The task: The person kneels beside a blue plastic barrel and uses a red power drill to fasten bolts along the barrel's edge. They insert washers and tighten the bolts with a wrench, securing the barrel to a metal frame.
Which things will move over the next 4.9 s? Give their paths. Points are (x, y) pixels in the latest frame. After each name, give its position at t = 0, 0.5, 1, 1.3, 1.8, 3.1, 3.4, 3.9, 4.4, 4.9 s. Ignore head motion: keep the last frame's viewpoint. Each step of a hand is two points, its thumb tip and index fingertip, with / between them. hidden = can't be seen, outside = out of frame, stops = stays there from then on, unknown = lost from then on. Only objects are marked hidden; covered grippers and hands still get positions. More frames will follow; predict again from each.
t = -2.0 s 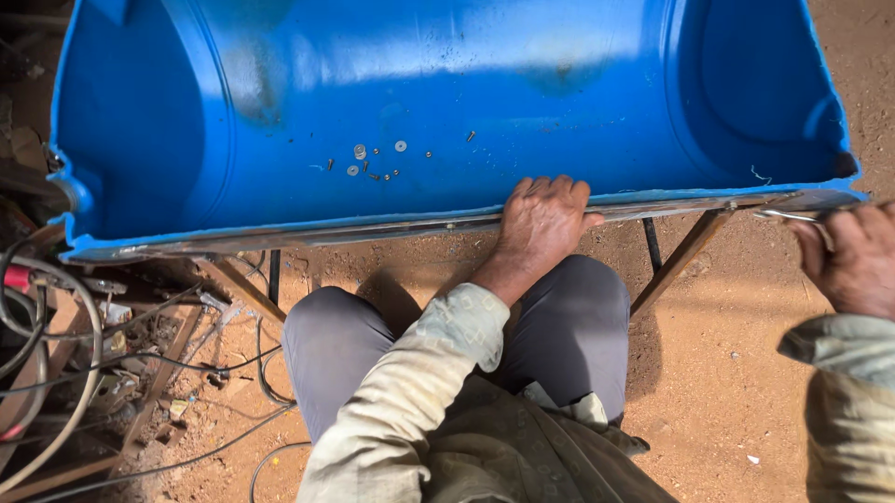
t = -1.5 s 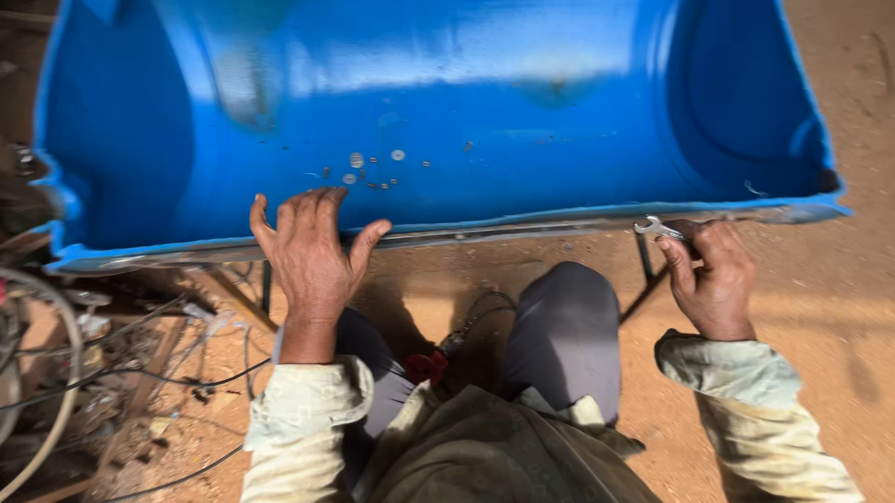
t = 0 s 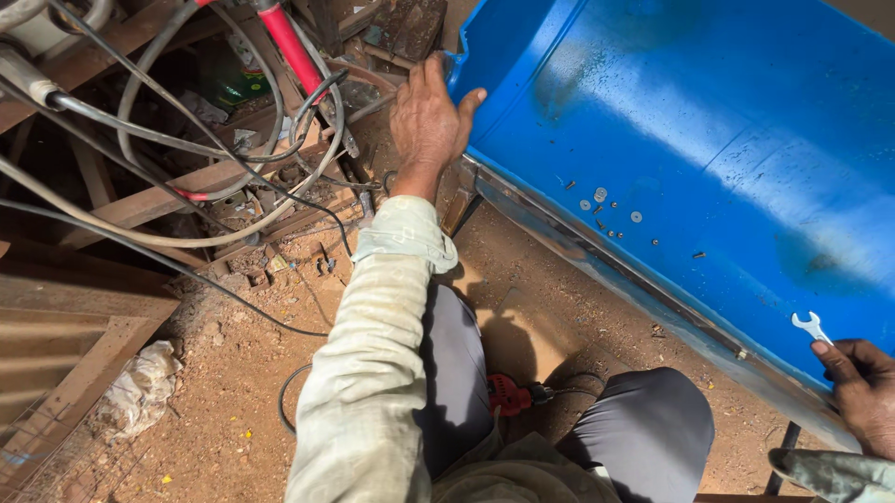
small silver wrench: (817, 333) (817, 286) (606, 205) (601, 198) (581, 202) (544, 77) (532, 85) (544, 75) (559, 67) (556, 64)
flat metal washer: (585, 205) (585, 205) (585, 205) (585, 205) (587, 208) (530, 96) (528, 101) (528, 98) (531, 101) (532, 93)
left hand: (481, 93)/(434, 55) (531, 124)/(506, 92) (521, 124)/(504, 104) (522, 121)/(506, 101) (523, 117)/(506, 99) (516, 93)/(517, 105) (518, 95)/(517, 113) (520, 93)/(518, 113) (521, 95)/(516, 109) (523, 94)/(522, 100)
right hand: (813, 340)/(816, 356) (802, 292)/(809, 296) (606, 217)/(607, 212) (599, 217)/(597, 212) (586, 215)/(581, 206) (534, 107)/(532, 95) (529, 110)/(531, 103) (531, 103)/(536, 103) (540, 96)/(532, 89) (537, 93)/(540, 81)

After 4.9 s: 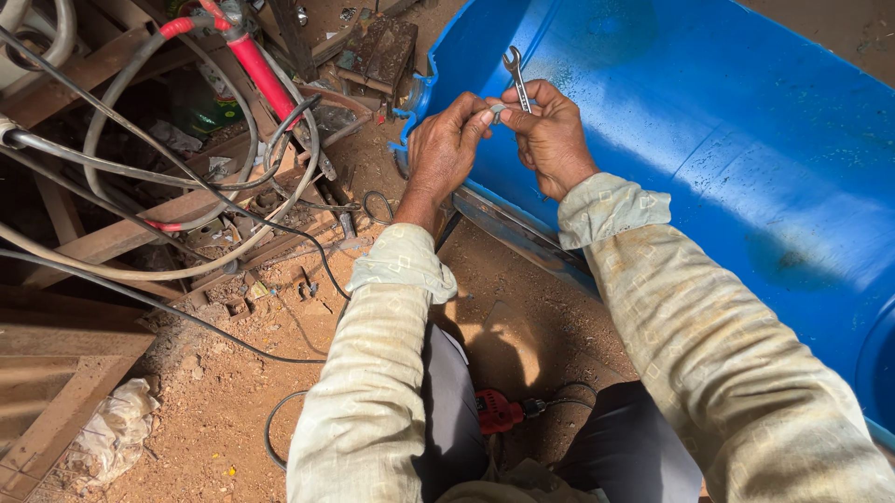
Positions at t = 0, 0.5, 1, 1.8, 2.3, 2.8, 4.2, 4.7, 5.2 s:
small silver wrench: (519, 82) (512, 140) (504, 157) (504, 163) (501, 161) (502, 165) (494, 177) (486, 191) (487, 191)
flat metal washer: (496, 112) (498, 168) hidden hidden hidden hidden hidden hidden hidden
left hand: (490, 112)/(489, 118) (478, 104)/(474, 115) (469, 97)/(469, 108) (472, 98)/(471, 106) (474, 90)/(455, 88) (432, 112)/(415, 96) (425, 116)/(407, 112) stops
right hand: (503, 111)/(506, 100) (503, 165)/(508, 162) (498, 185)/(509, 184) (501, 187)/(503, 186) (500, 186)/(503, 187) (504, 188)/(506, 191) (498, 200)/(491, 206) (495, 199)/(474, 195) (491, 195)/(479, 213)

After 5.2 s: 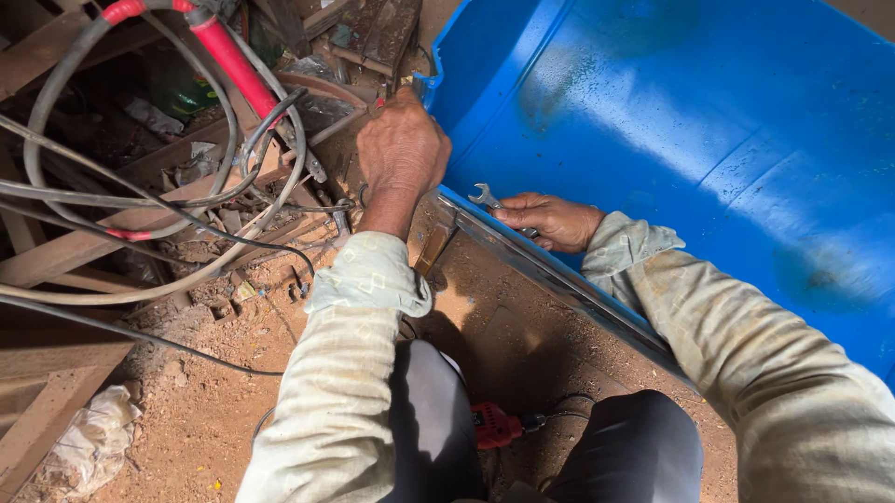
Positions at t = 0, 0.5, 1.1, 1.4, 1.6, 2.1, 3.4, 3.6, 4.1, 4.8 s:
small silver wrench: (496, 207) (494, 206) (495, 205) (484, 206) (483, 209) (477, 215) (482, 206) (482, 208) (504, 186) (630, 237)
left hand: (425, 119)/(406, 109) (421, 120)/(404, 113) (421, 122)/(404, 108) (421, 122)/(403, 113) (417, 123)/(398, 115) (413, 127)/(393, 115) (419, 123)/(400, 112) (419, 122)/(400, 112) (414, 125)/(395, 113) (421, 143)/(387, 105)
right hand: (501, 212)/(487, 230) (505, 216)/(484, 214) (497, 212)/(480, 227) (499, 214)/(469, 211) (494, 218)/(467, 220) (488, 218)/(464, 225) (491, 217)/(470, 225) (495, 216)/(474, 218) (520, 200)/(520, 211) (627, 289)/(626, 287)

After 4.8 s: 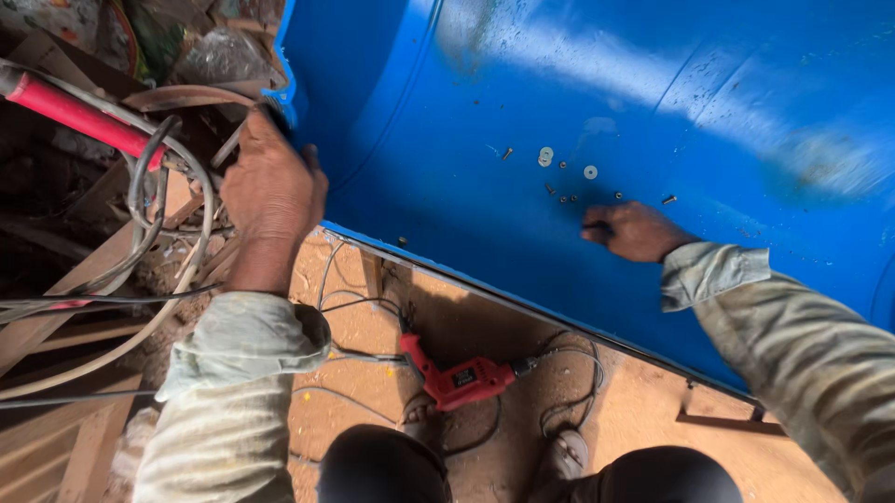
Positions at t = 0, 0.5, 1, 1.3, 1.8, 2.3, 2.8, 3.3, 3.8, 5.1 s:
small silver wrench: (586, 190) (673, 203) stops
left hand: (308, 147)/(254, 116) (315, 144)/(262, 130) (316, 142)/(267, 126) (314, 142)/(268, 126) (325, 153)/(277, 139) (330, 152)/(293, 162) (335, 144)/(290, 146) (329, 146)/(285, 144) (316, 155)/(271, 159) (315, 160)/(265, 166)
right hand: (585, 236)/(585, 231) (414, 294)/(409, 239) (392, 276)/(404, 234) (392, 271)/(402, 238) (393, 272)/(402, 244) (408, 273)/(419, 244) (408, 269)/(413, 241) (407, 268)/(406, 244) (587, 214)/(587, 206) (599, 195)/(596, 189)

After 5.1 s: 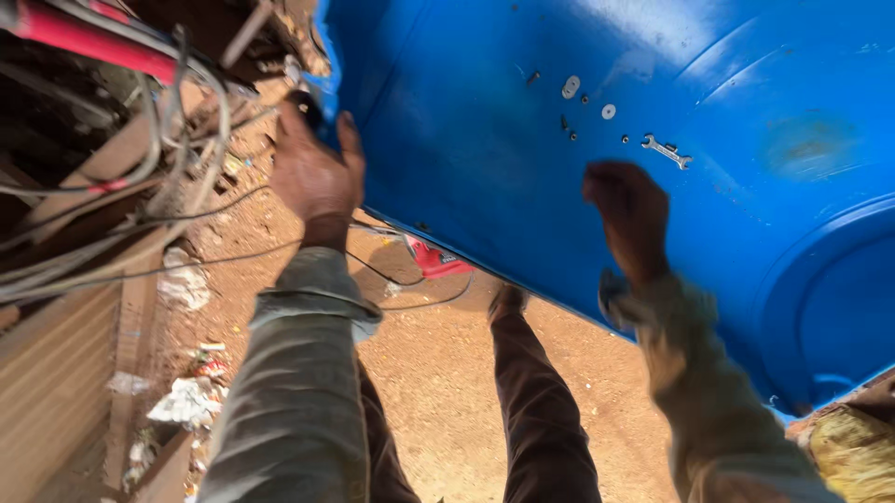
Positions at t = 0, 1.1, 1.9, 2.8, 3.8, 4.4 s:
left hand: (343, 111)/(294, 110) (346, 118)/(278, 91) (410, 220)/(436, 206) (418, 211)/(448, 205) stops
right hand: (593, 189)/(593, 180) (414, 239)/(420, 229) (434, 222)/(446, 228) (431, 217)/(440, 218) (438, 213)/(441, 219) (440, 208)/(441, 209)

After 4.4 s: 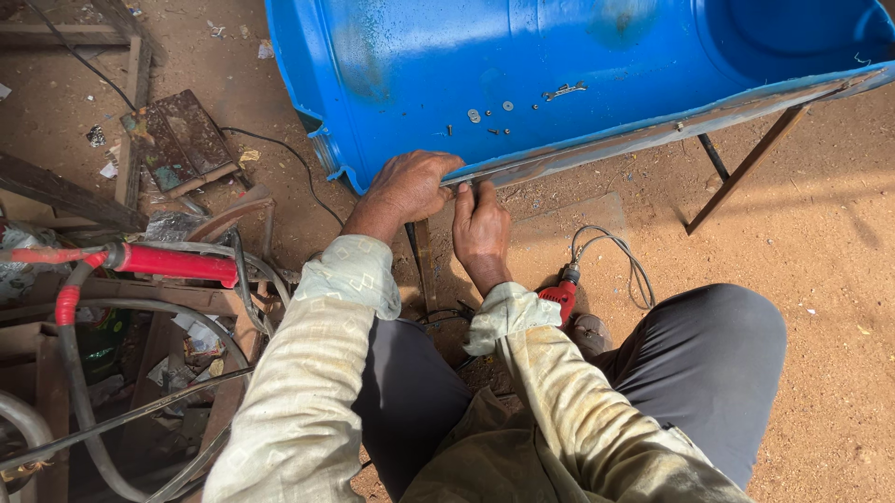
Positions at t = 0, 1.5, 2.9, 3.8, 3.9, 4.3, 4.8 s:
small silver wrench: (564, 91) (564, 91) (564, 91) (564, 91) (564, 91) (556, 99) (578, 124)
left hand: (450, 198)/(461, 170) (438, 201)/(450, 172) (365, 229)/(365, 209) (400, 254)/(391, 240) (408, 249)/(401, 233) (452, 213)/(447, 190) (463, 194)/(457, 168)
right hand: (464, 185)/(469, 194) (456, 192)/(453, 201) (583, 310)/(591, 311) (649, 73)/(641, 70) (610, 92)/(599, 87) (572, 98)/(559, 86) (588, 129)/(580, 121)

